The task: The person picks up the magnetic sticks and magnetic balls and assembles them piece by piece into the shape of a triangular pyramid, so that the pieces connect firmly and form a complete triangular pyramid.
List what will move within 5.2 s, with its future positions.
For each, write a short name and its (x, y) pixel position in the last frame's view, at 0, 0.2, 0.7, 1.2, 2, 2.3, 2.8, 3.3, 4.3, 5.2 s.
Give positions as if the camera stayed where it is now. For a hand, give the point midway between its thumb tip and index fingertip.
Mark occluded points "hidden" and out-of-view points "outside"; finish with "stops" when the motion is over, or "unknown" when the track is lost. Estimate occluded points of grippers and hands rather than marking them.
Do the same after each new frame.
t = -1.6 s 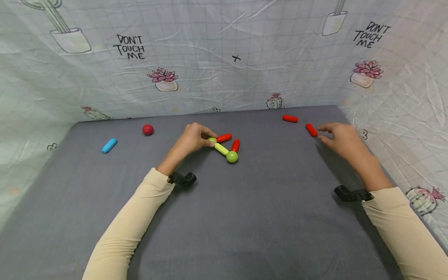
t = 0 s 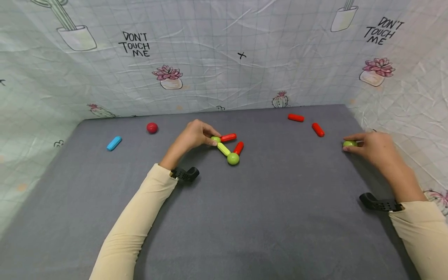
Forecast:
green magnetic ball: (349, 145) (340, 141) (304, 134) (272, 132) (252, 134) (250, 135) (243, 137) stops
right hand: (344, 143) (336, 140) (299, 133) (268, 132) (248, 134) (245, 135) (238, 136) (240, 137) stops

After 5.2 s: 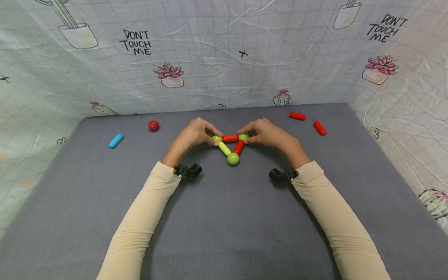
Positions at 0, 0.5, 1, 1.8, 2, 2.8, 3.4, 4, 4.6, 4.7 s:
magnetic stick and ball assembly: (227, 150) (226, 151) (225, 138) (231, 128) (232, 128) (236, 131) stops
red magnetic stick: (319, 128) (319, 128) (319, 128) (319, 128) (316, 127) (301, 125) (268, 131) (246, 122) (239, 118) (239, 118)
left hand: (219, 141) (219, 141) (218, 129) (224, 134) stops
right hand: (240, 139) (240, 140) (239, 135) (260, 126) (293, 118) (299, 126) (267, 131) (244, 122) (238, 120) (238, 120)

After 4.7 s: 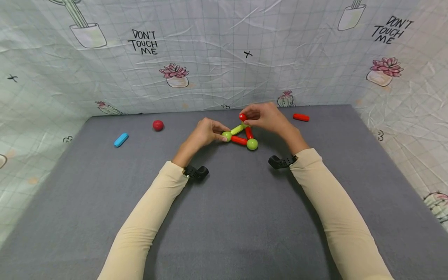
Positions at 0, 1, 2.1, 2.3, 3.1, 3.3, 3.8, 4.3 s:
left hand: (228, 135) (227, 135) (229, 137) (229, 137) (191, 118) (149, 119) (114, 138) (121, 137)
right hand: (242, 120) (245, 124) (247, 126) (253, 131) (252, 143) stops

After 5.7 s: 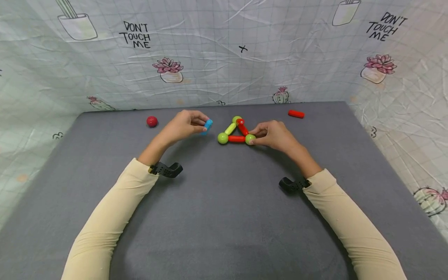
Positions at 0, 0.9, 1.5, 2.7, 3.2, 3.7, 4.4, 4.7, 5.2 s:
blue magnetic stick: (206, 127) (229, 128) stops
left hand: (206, 127) (228, 128) (231, 127) (225, 133) (223, 137) stops
right hand: (248, 140) (247, 138) (244, 132) (248, 136) (250, 138) (249, 139) (283, 110) (288, 112) (294, 112)

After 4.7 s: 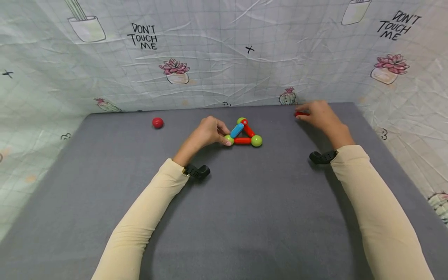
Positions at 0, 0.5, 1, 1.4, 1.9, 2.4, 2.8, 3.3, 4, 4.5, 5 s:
red magnetic stick: (300, 114) (303, 116) (295, 118) (278, 120) (268, 130) (263, 130) (262, 131) (259, 131) (251, 130) stops
right hand: (295, 113) (301, 113) (293, 117) (277, 120) (263, 126) (258, 127) (257, 128) (254, 129) (248, 128) stops

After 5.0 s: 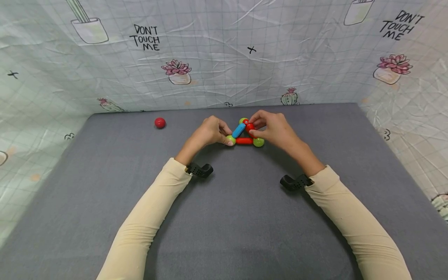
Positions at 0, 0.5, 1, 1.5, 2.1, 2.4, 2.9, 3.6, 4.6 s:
left hand: (231, 140) (231, 140) (231, 140) (231, 140) (231, 140) (231, 140) (231, 141) (221, 133) (161, 117)
right hand: (249, 128) (248, 130) (247, 130) (249, 129) (253, 136) (257, 140) stops

